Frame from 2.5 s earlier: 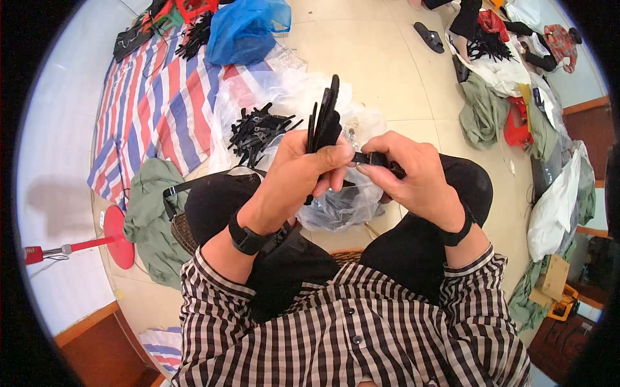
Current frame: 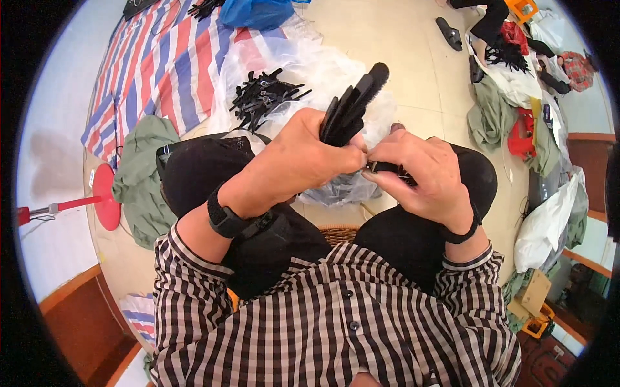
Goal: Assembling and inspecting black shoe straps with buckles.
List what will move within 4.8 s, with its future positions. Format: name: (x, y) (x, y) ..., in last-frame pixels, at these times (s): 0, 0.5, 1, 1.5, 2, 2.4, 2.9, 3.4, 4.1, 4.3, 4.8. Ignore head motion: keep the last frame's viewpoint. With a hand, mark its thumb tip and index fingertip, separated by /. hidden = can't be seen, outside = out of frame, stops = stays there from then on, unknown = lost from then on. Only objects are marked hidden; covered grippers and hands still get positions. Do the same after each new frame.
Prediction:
bundle of black straps: (347, 114) (359, 128) (361, 127) (346, 109) (351, 107) (340, 101) (347, 110) (349, 115) (340, 118) (336, 115) (357, 126)
black strap with buckle: (382, 167) (377, 161) (372, 161) (385, 148) (377, 142) (392, 135) (389, 144) (389, 160) (394, 165) (392, 166) (388, 173)
left hand: (366, 155)/(362, 161) (362, 153)/(348, 157) (363, 159)/(357, 165) (364, 143)/(361, 149) (363, 138)/(361, 146) (363, 137)/(362, 148) (365, 145)/(366, 150) (372, 155)/(368, 156) (367, 162)/(364, 164) (361, 162)/(358, 165) (373, 168)/(361, 176)
right hand: (374, 177)/(376, 158) (378, 163)/(375, 153) (375, 162)/(375, 158) (424, 111)/(414, 105) (373, 157)/(372, 128) (379, 153)/(376, 138) (381, 157)/(378, 136) (379, 170)/(383, 149) (381, 186)/(385, 157) (382, 184)/(387, 154) (372, 186)/(376, 161)

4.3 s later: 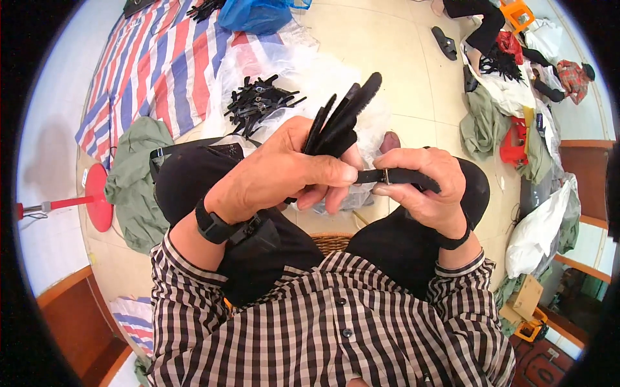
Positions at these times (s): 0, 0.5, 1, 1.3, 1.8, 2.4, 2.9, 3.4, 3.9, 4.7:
bundle of black straps: (335, 126) (355, 136) (350, 136) (353, 140) (346, 135) (344, 134) (341, 134) (342, 134) (343, 136) (349, 140)
black strap with buckle: (387, 176) (384, 183) (383, 185) (378, 186) (382, 182) (380, 193) (380, 185) (383, 186) (380, 194) (387, 197)
left hand: (358, 173)/(355, 175) (370, 178)/(357, 186) (370, 178)/(359, 186) (371, 181)/(353, 187) (369, 180)/(356, 183) (366, 183)/(358, 188) (361, 182)/(356, 176) (362, 179)/(358, 182) (360, 183)/(355, 184) (365, 187)/(362, 187)
right hand: (377, 194)/(383, 165) (367, 195)/(372, 171) (374, 195)/(377, 173) (373, 197)/(374, 174) (373, 198)/(374, 175) (369, 196)/(370, 177) (371, 193)/(373, 171) (372, 194)/(377, 170) (371, 198)/(372, 178) (373, 203)/(378, 183)

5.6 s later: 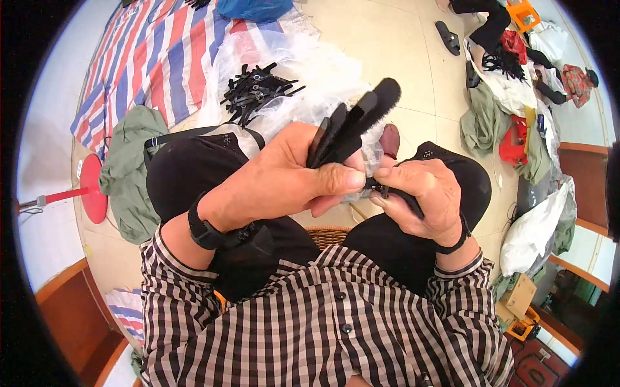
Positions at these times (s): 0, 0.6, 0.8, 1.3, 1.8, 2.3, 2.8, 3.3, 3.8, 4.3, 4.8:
bundle of black straps: (347, 128) (336, 125) (353, 138) (351, 134) (352, 136) (356, 141) (358, 147) (361, 153) (363, 148) (361, 143) (345, 123)
black strap with buckle: (387, 190) (388, 184) (380, 187) (375, 189) (377, 189) (380, 191) (380, 181) (376, 178) (374, 184) (375, 171) (370, 153)
left hand: (373, 176)/(351, 186) (362, 165)/(351, 177) (367, 177)/(357, 182) (368, 181)/(356, 182) (367, 183)/(357, 184) (364, 188)/(357, 193) (356, 177)/(353, 179) (355, 175)/(350, 172) (354, 181)/(346, 181) (359, 177)/(351, 178) (356, 158)/(353, 165)
right hand: (373, 195)/(380, 174) (381, 190)/(385, 170) (372, 193)/(377, 171) (373, 196)/(372, 175) (374, 197)/(375, 176) (374, 203)/(378, 181) (372, 194)/(374, 163) (370, 188)/(370, 162) (369, 198)/(373, 177) (371, 181)/(375, 175) (383, 150)/(381, 138)

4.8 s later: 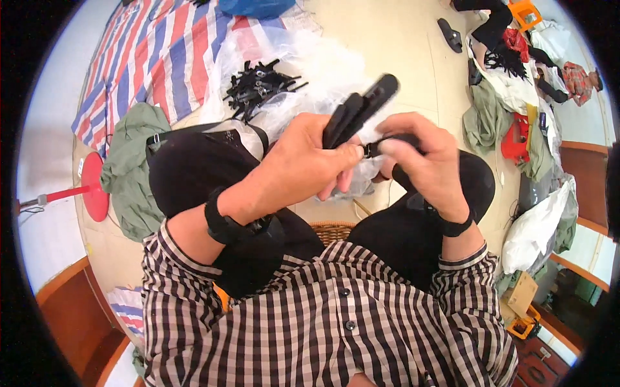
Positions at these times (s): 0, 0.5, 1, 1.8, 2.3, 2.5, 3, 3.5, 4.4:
bundle of black straps: (353, 116) (332, 94) (320, 86) (337, 87) (354, 95) (354, 89) (352, 76) (347, 70) (354, 81)
black strap with buckle: (378, 147) (376, 123) (396, 101) (365, 105) (381, 110) (381, 100) (388, 91) (383, 90) (386, 95)
left hand: (364, 151)/(360, 158) (357, 127)/(355, 141) (353, 110)/(359, 108) (364, 116)/(363, 115) (374, 120)/(372, 117) (376, 112)/(377, 109) (379, 99)/(382, 95) (378, 94)/(383, 98) (380, 102)/(384, 104)
right hand: (391, 144)/(389, 132) (376, 146)/(381, 116) (406, 106)/(381, 108) (401, 97)/(389, 91) (403, 95)/(391, 91) (406, 92)/(397, 90) (411, 95)/(403, 102) (400, 96)/(394, 106) (405, 93)/(396, 102)

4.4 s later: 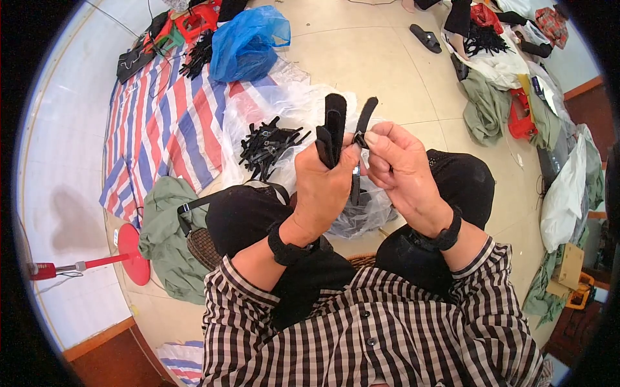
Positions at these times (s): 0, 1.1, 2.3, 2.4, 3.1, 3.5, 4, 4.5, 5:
bundle of black straps: (330, 135) (342, 162) (317, 147) (319, 147) (342, 139) (241, 97) (279, 100) (329, 147) (354, 168)
black strap with buckle: (359, 139) (369, 156) (355, 149) (358, 150) (361, 141) (253, 113) hidden hidden hidden
black strap: hidden hidden hidden hidden hidden hidden hidden (327, 109) (369, 140)
left hand: (356, 147)/(361, 146) (362, 168)/(357, 163) (349, 163)/(352, 154) (351, 162)/(354, 155) (351, 163)/(348, 161) (242, 116)/(238, 117) (300, 95)/(313, 96) (348, 134)/(363, 132) (369, 174)/(384, 174)
right hand: (373, 134)/(369, 143) (381, 140)/(377, 146) (384, 139)/(374, 141) (378, 145)/(368, 146) (366, 139)/(365, 144) (365, 147)/(359, 151) (359, 163)/(353, 174) (395, 123)/(384, 136) (389, 124)/(373, 125)

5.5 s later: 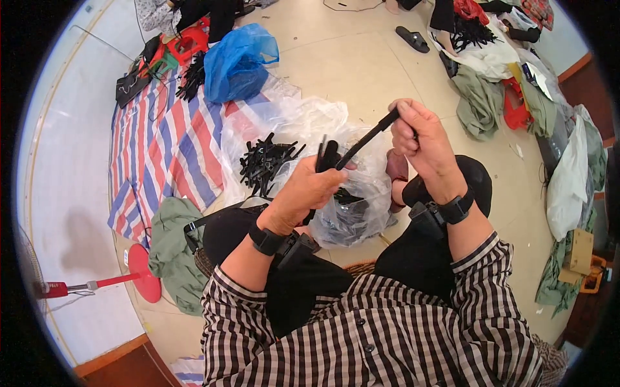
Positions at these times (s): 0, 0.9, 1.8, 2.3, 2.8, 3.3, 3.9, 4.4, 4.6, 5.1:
bundle of black straps: (326, 163) (312, 163) (300, 155) (304, 157) (309, 158) (306, 159) (310, 160) (313, 161) (327, 167) (314, 161)
black strap: (368, 138) (338, 178) (324, 163) (326, 165) (331, 170) (326, 173) (328, 172) (332, 173) (343, 182) (339, 176)
small metal buckle: hidden hidden (341, 160) (346, 157) (345, 166) (341, 174) (346, 168) (362, 151) (366, 143) (362, 142)
left hand: (344, 174)/(352, 170) (341, 166)/(341, 163) (327, 157)/(327, 155) (332, 161)/(328, 166) (336, 161)/(337, 169) (330, 170)/(332, 175) (336, 170)/(337, 172) (337, 172)/(347, 173) (343, 182)/(355, 176) (339, 172)/(341, 172)
right hand: (401, 106)/(390, 113) (367, 140)/(350, 141) (354, 157)/(342, 160) (355, 157)/(350, 159) (347, 173)/(349, 164) (358, 175)/(345, 155) (354, 177)/(344, 157) (368, 156)/(360, 147) (376, 139)/(365, 137) (374, 140)/(362, 138)

